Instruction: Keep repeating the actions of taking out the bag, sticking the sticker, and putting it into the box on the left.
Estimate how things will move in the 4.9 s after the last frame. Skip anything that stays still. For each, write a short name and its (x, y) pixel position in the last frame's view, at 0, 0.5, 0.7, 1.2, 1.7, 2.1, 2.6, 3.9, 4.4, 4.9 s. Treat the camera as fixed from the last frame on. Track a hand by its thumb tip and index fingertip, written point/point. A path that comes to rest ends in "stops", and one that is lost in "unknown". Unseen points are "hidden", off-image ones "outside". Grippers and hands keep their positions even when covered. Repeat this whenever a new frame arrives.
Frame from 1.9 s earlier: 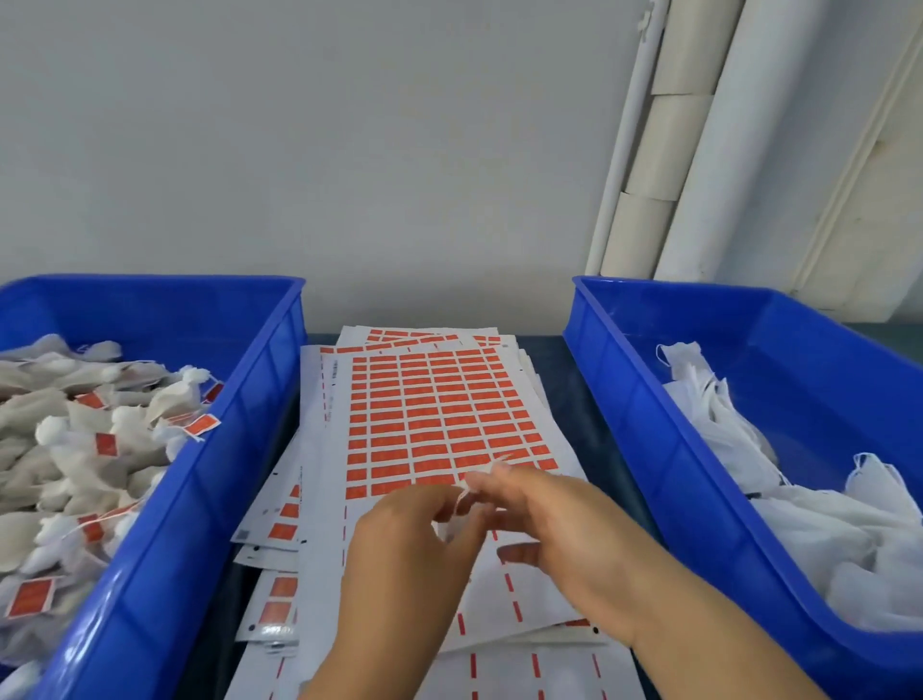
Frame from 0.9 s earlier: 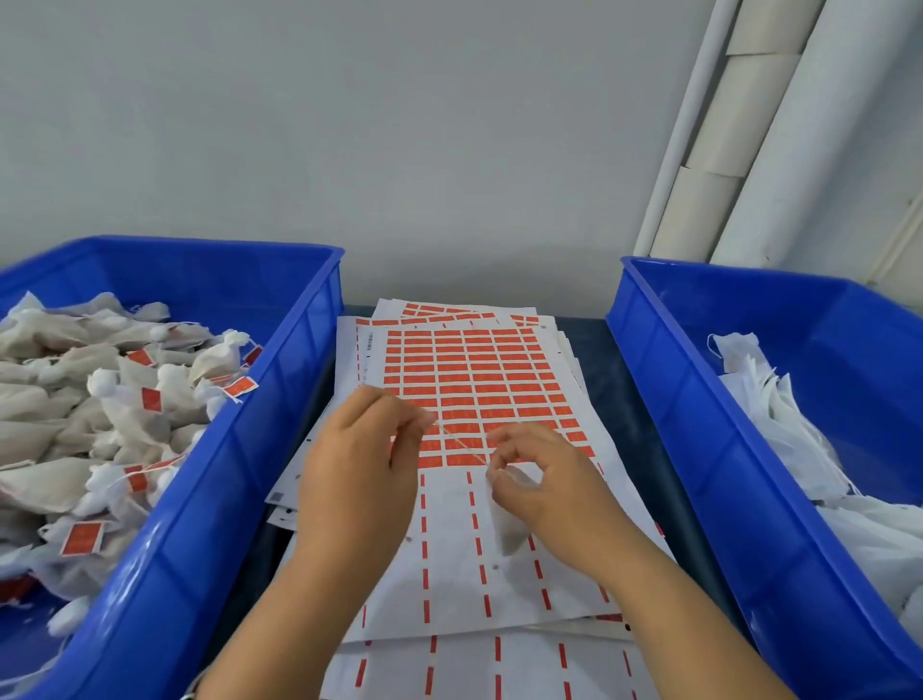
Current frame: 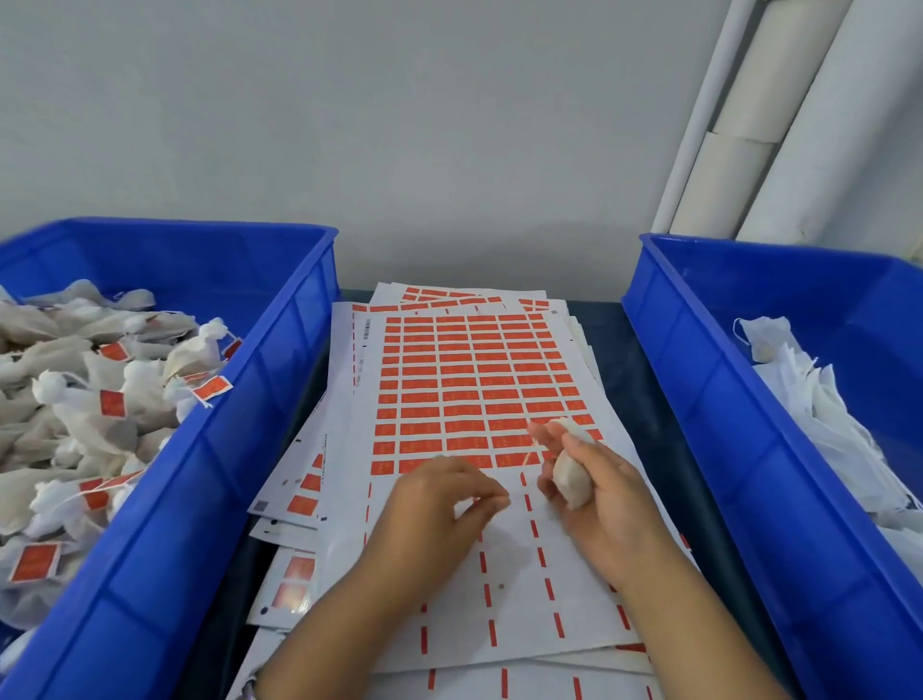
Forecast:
white drawstring tea bag: (573, 468) (504, 524) (504, 518) (507, 509) (511, 507) (515, 500) (529, 520) (518, 512) (510, 548) (553, 526)
left hand: (508, 490)/(515, 481) (487, 462)/(495, 465) (484, 457)/(494, 466) (480, 457)/(496, 483) (483, 462)/(493, 477) (484, 471)/(483, 459) (518, 492)/(521, 469) (489, 479)/(497, 474) (458, 449)/(459, 446) (441, 389)/(443, 369)
right hand: (558, 428)/(538, 414) (471, 516)/(465, 506) (467, 511)/(479, 498) (480, 499)/(498, 487) (480, 495)/(486, 484) (505, 468)/(499, 474) (503, 470)/(492, 462) (492, 477)/(486, 468) (489, 488)/(458, 487) (556, 449)/(545, 444)

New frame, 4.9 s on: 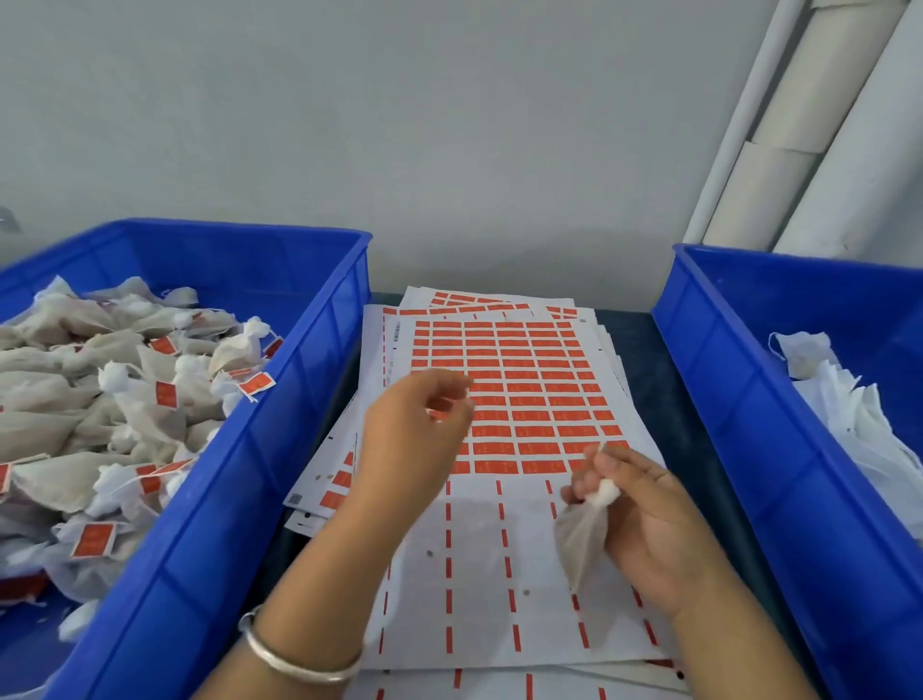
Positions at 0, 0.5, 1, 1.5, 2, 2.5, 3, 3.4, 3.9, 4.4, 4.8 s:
white drawstring tea bag: (583, 534) (708, 528) (688, 540) (660, 553) (653, 548) (632, 526) (581, 522) (580, 526) (579, 519) (576, 519) (575, 512)
red and white sticker: (616, 467) (616, 467) (616, 467) (617, 483) (593, 461) (582, 423) (600, 447) (609, 457) (625, 467) (618, 450) (606, 456)
left hand: (473, 393)/(476, 373) (660, 475)/(626, 442) (607, 515)/(616, 467) (618, 467)/(611, 457) (588, 445)/(592, 454) (557, 414)/(571, 421) (577, 437)/(599, 443) (584, 440)/(599, 447) (616, 456)/(634, 462) (594, 455)/(620, 444) (594, 444)/(598, 448)
right hand: (587, 458)/(576, 452) (718, 443)/(712, 450) (692, 458)/(683, 466) (638, 473)/(634, 470) (635, 471)/(630, 467) (626, 443)/(626, 444) (620, 433)/(621, 432) (620, 434)/(624, 435) (629, 434)/(623, 431) (606, 450)/(614, 427) (600, 462)/(606, 424)

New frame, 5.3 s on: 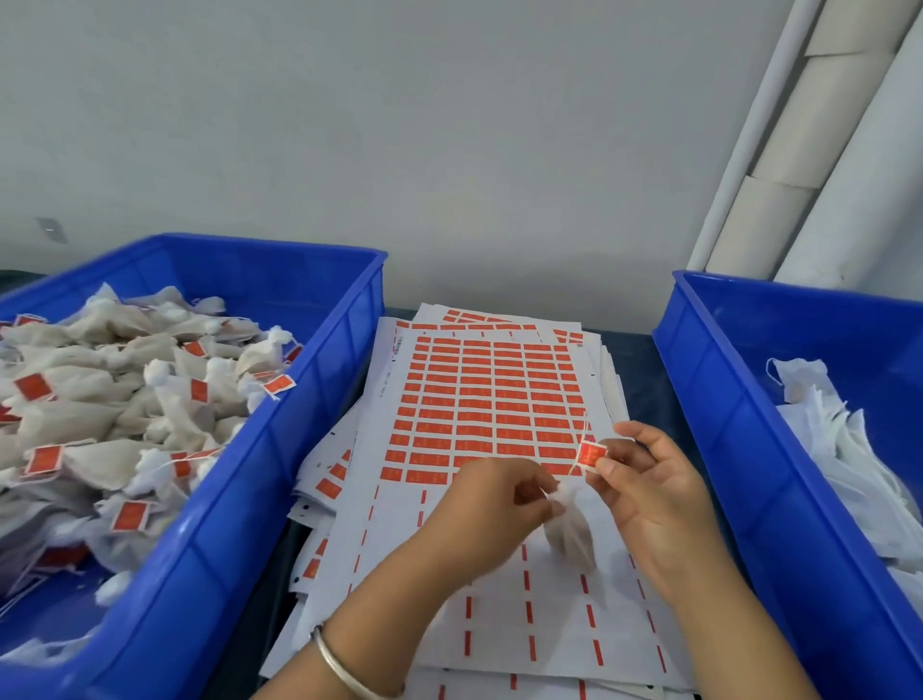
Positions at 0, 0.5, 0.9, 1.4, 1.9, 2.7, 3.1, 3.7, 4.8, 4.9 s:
white drawstring tea bag: (570, 530) (495, 521) (249, 363) (256, 362) hidden hidden hidden (223, 405) stops
red and white sticker: (590, 455) (514, 436) (241, 341) hidden hidden hidden hidden hidden hidden hidden
white drawstring tea bag: hidden hidden hidden hidden hidden (918, 482) (782, 430) (522, 485) (537, 496) (531, 502)
left hand: (564, 495)/(570, 481) (510, 453)/(510, 449) (209, 292)/(228, 305) (266, 361)/(261, 336) (602, 602)/(591, 526) (610, 653)/(578, 534) (641, 528)/(625, 508) (516, 464)/(518, 446) (463, 436)/(463, 419) (459, 432)/(460, 417)
right hand: (591, 452)/(607, 425) (525, 441)/(530, 407) (493, 468)/(496, 441) (527, 511)/(517, 490) outside/(917, 435) outside (815, 385)/(820, 396) (529, 452)/(526, 453) (497, 494)/(509, 480) (492, 508)/(505, 483)

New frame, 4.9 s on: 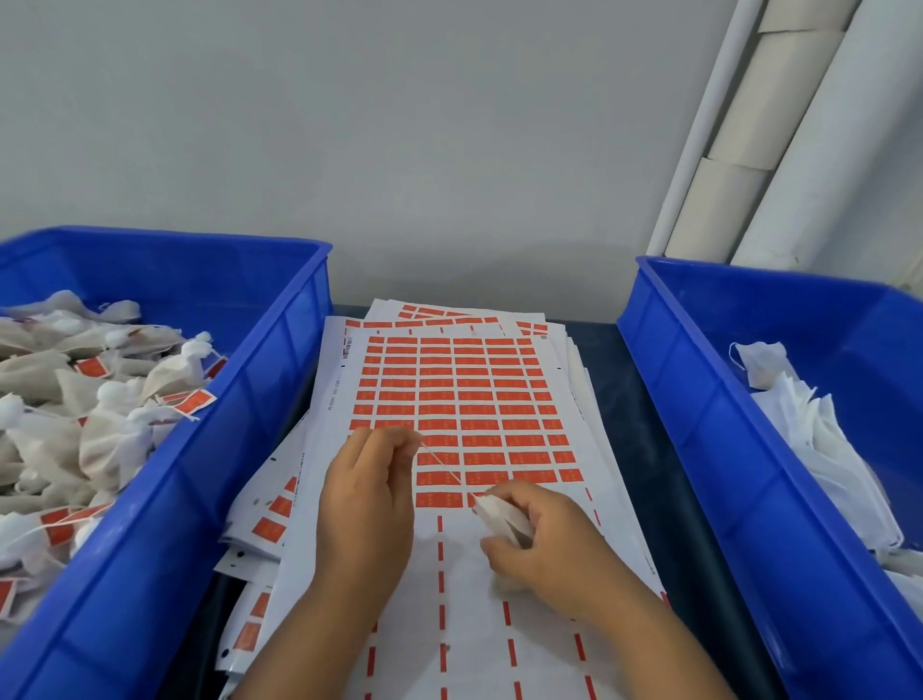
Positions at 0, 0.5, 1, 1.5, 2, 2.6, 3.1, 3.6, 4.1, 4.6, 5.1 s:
white drawstring tea bag: (505, 527) (542, 491) (522, 498) (499, 525) (502, 519) (508, 530) (518, 525) (520, 517) (508, 579) (542, 547) (591, 519)
left hand: (418, 452)/(419, 433) (449, 479)/(449, 469) (503, 513)/(505, 518) (477, 482)/(487, 494) (472, 484)/(492, 496) (491, 488)/(481, 467) (512, 510)/(516, 477) (488, 488)/(486, 489) (435, 453)/(436, 442) (528, 430)/(533, 422) (547, 503)/(524, 466)
right hand: (461, 536)/(474, 506) (521, 476)/(501, 465) (484, 492)/(492, 484) (463, 526)/(473, 523) (469, 506)/(474, 501) (489, 487)/(484, 492) (500, 484)/(491, 469) (501, 479)/(495, 464) (464, 571)/(443, 517) (558, 469)/(523, 459) (614, 454)/(589, 454)

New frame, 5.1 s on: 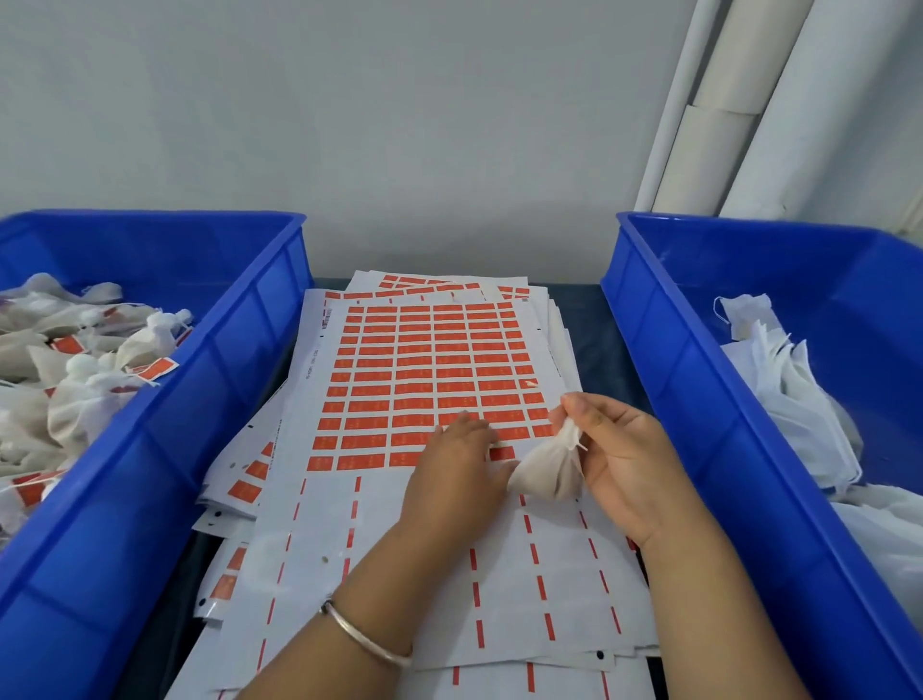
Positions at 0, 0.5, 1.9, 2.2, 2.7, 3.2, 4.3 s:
white drawstring tea bag: (549, 466) (560, 461) (547, 480) (546, 483) (533, 481) (482, 503) (482, 500)
red and white sticker: (498, 453) (498, 453) (509, 458) (495, 448) (470, 429) (504, 404) (512, 419)
left hand: (519, 458)/(499, 424) (519, 462)/(498, 427) (506, 460)/(507, 439) (505, 450)/(499, 438) (462, 408)/(468, 426) (482, 389)/(508, 402) (491, 387)/(507, 401)
right hand: (570, 402)/(548, 404) (585, 398)/(568, 402) (557, 409)/(539, 411) (553, 414)/(539, 406) (548, 413)/(542, 383) (500, 425)/(507, 374) (530, 404)/(541, 366)

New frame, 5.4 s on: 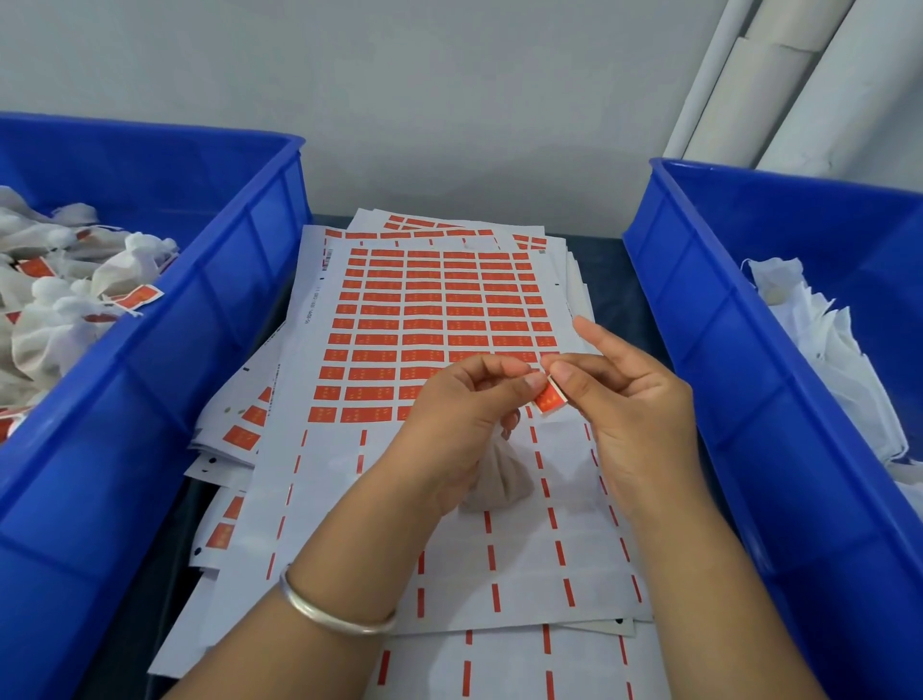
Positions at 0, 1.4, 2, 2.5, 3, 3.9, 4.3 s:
white drawstring tea bag: (498, 473) (484, 422) outside outside hidden hidden hidden
red and white sticker: (549, 394) (540, 370) hidden hidden hidden hidden hidden
white drawstring tea bag: hidden hidden hidden hidden hidden (875, 400) outside
left hand: (541, 374)/(542, 369) (481, 383)/(484, 380) outside outside (205, 514)/(236, 441) (517, 567)/(498, 540) (575, 498)/(563, 468)
right hand: (556, 366)/(568, 320) (565, 358)/(554, 327) (510, 391)/(490, 383) (503, 403)/(491, 384) (699, 410)/(666, 338) (902, 371)/(900, 387) outside

